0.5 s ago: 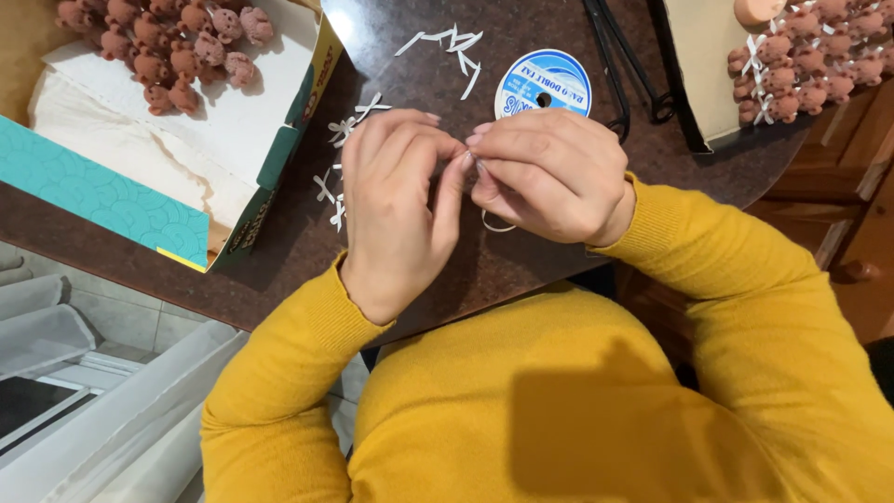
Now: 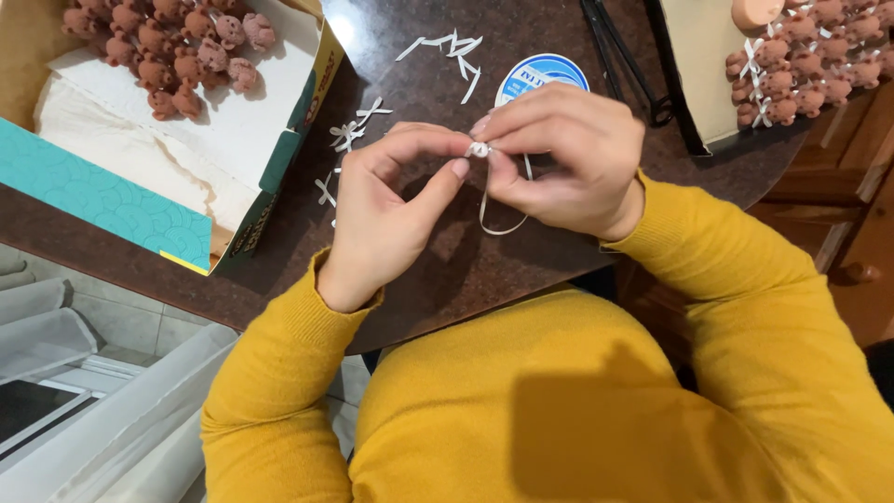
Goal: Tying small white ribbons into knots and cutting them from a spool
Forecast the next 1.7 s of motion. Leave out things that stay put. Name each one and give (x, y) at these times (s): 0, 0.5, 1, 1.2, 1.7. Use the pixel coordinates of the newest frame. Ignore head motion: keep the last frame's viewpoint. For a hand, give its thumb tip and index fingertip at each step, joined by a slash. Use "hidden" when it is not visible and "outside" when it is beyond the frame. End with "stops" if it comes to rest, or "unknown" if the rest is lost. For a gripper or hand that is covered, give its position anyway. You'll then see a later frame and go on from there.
thin white ribbon: (479, 149) (479, 152) (472, 168) stops
left hand: (468, 162)/(472, 150) (470, 154)/(469, 157) (469, 161)/(470, 168) (464, 167)/(472, 171) (467, 174)/(465, 178)
right hand: (475, 142)/(490, 150) (476, 138)/(490, 153) (475, 173)/(486, 169) (483, 186)/(493, 175) (478, 189)/(492, 177)

